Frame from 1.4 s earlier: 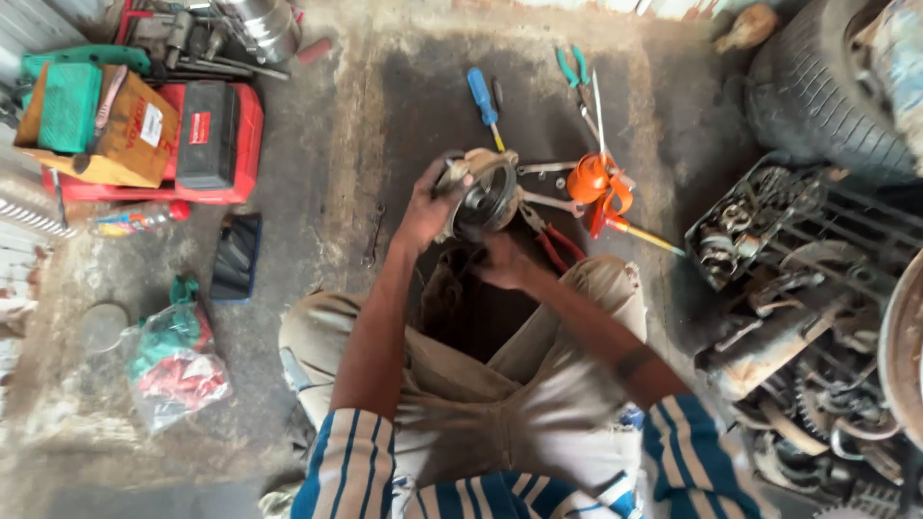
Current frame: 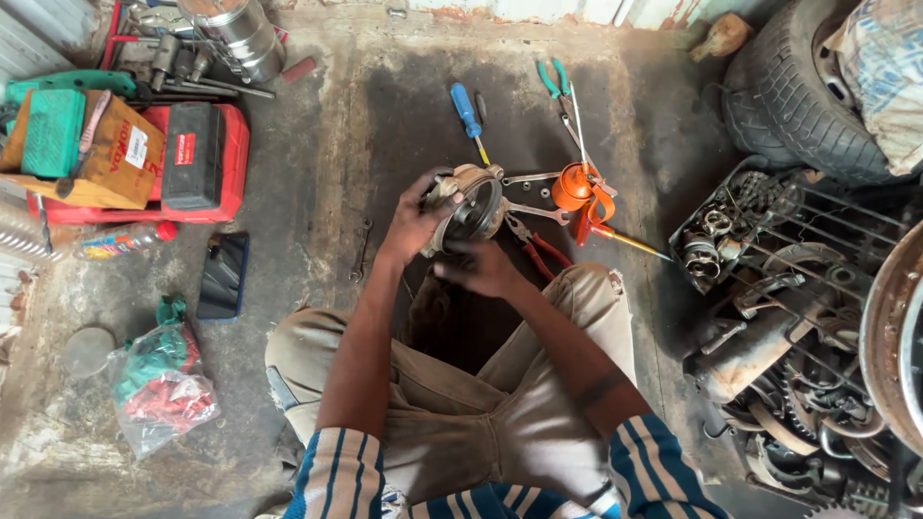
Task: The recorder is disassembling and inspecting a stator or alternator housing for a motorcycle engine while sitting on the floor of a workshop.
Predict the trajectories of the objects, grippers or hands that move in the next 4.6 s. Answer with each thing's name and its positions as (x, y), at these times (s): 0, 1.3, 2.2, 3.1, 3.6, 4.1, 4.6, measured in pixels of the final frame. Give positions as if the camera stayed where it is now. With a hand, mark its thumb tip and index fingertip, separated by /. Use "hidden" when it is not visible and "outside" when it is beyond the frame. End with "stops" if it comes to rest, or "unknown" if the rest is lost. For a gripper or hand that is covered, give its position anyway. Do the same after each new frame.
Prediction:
left hand: (460, 199)/(454, 174) (272, 253)/(212, 240) (312, 182)/(275, 156) (465, 195)/(442, 167) (471, 187)/(457, 167) (472, 195)/(463, 174) (470, 196)/(462, 174)
right hand: (437, 273)/(439, 250) (460, 251)/(462, 229) (454, 254)/(454, 232) (447, 255)/(446, 236) (436, 269)/(437, 242) (460, 277)/(452, 239) (468, 272)/(457, 239)

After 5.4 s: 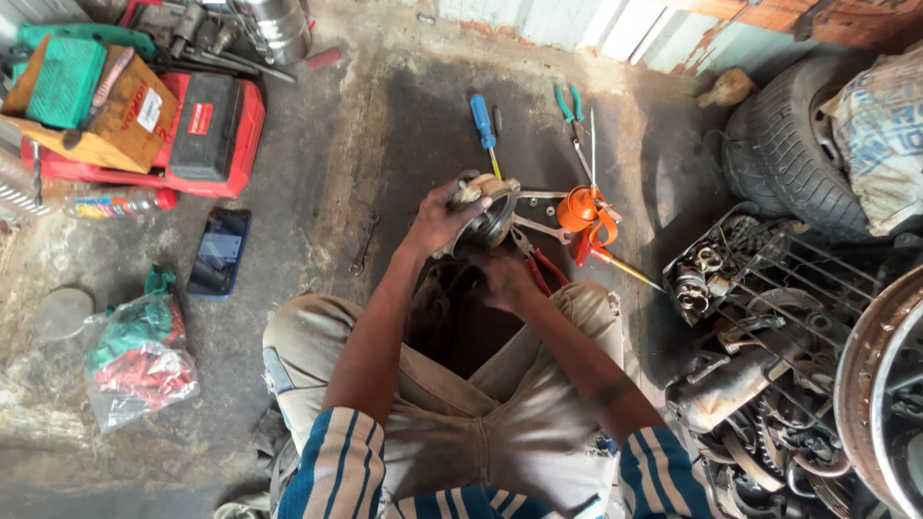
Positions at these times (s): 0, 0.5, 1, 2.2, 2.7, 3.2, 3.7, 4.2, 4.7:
right hand: (464, 287)/(460, 248) (493, 269)/(481, 240) (479, 267)/(470, 244) (487, 278)/(467, 246) (494, 252)/(480, 237) (488, 251)/(474, 244) (458, 282)/(456, 260) (493, 273)/(486, 247) (486, 267)/(479, 251)

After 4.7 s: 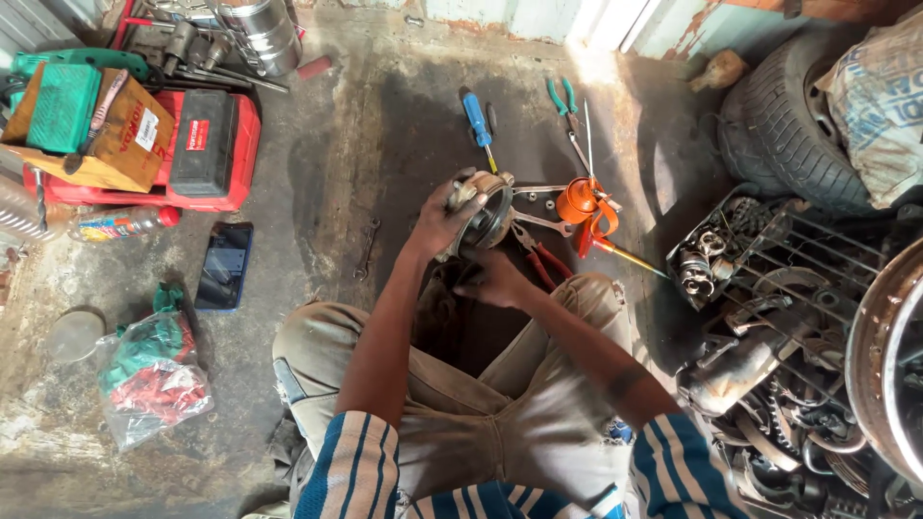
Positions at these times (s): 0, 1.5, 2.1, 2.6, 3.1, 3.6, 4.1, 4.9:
left hand: (483, 196)/(472, 172) (484, 199)/(474, 173) (484, 198)/(475, 174) (481, 197)/(472, 173) (483, 196)/(473, 171) (480, 196)/(472, 172) (478, 190)/(466, 180) (497, 223)/(482, 176)
right hand: (483, 263)/(475, 248) (495, 266)/(481, 237) (467, 271)/(458, 257) (505, 253)/(493, 233) (507, 246)/(488, 222) (476, 273)/(467, 252) (444, 262)/(447, 241) (458, 238)/(465, 229)

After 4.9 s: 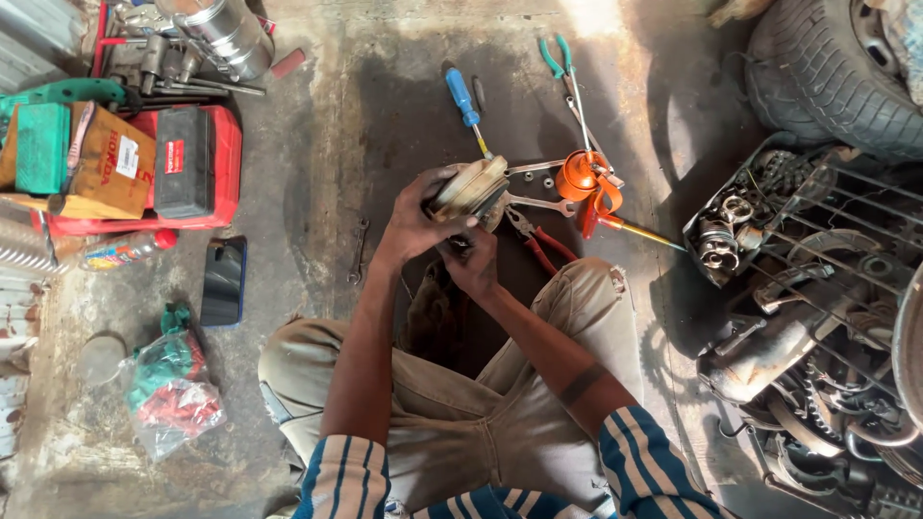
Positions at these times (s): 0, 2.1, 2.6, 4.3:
left hand: (476, 223)/(458, 171) (461, 195)/(449, 180) stops
right hand: (439, 239)/(446, 228) (471, 257)/(460, 238) (484, 263)/(466, 230) (484, 252)/(469, 225)

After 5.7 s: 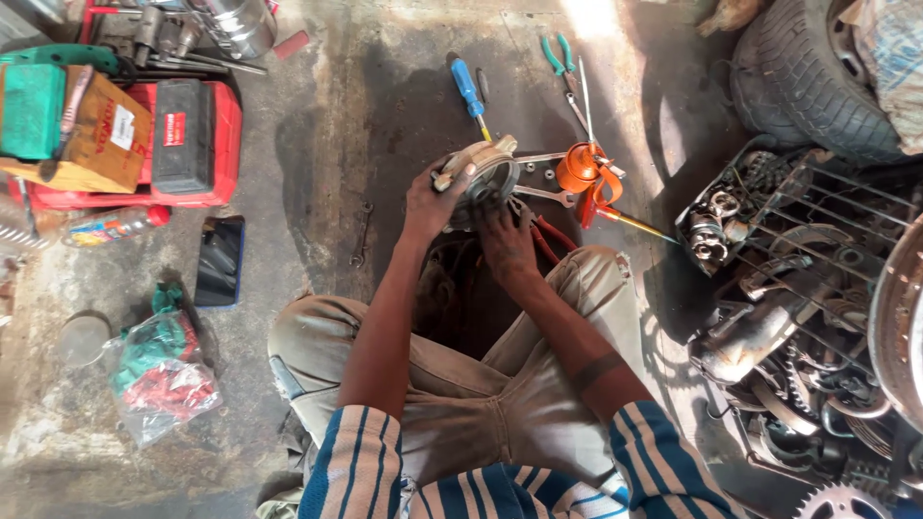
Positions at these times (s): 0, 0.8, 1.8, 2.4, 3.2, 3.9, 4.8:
right hand: (476, 255)/(463, 212) (487, 242)/(470, 206) (476, 250)/(462, 211) (461, 253)/(455, 218) (490, 241)/(471, 214) (490, 241)/(469, 208) (468, 241)/(459, 219)

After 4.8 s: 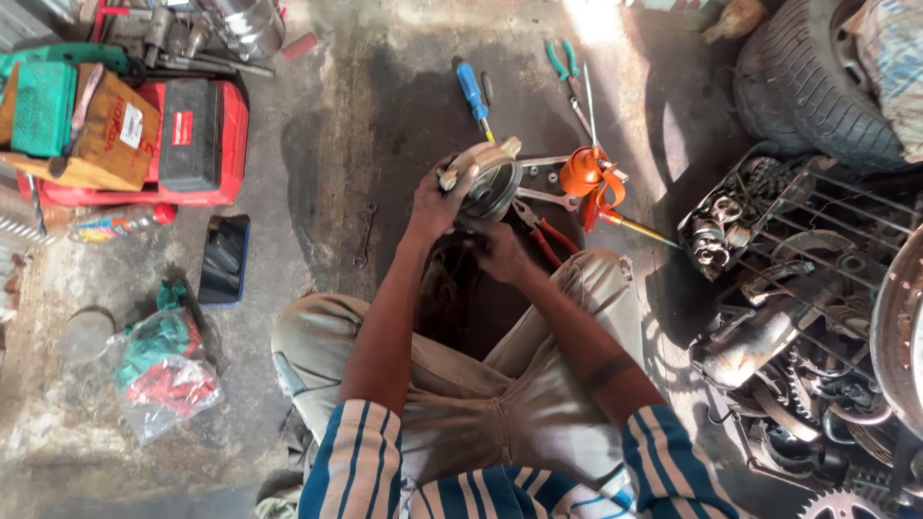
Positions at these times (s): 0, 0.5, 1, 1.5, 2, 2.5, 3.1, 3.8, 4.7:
left hand: (474, 176)/(460, 162) (478, 176)/(463, 160) (488, 200)/(459, 157) (487, 192)/(464, 150) (483, 198)/(461, 156) (475, 195)/(447, 158) (481, 197)/(459, 156) (438, 267)/(393, 251) outside
right hand: (471, 246)/(463, 225) (491, 247)/(476, 209) (449, 250)/(449, 223) (429, 239)/(432, 227) (436, 226)/(444, 225) (468, 268)/(459, 226) (453, 250)/(449, 227) (236, 507)/(218, 502) outside

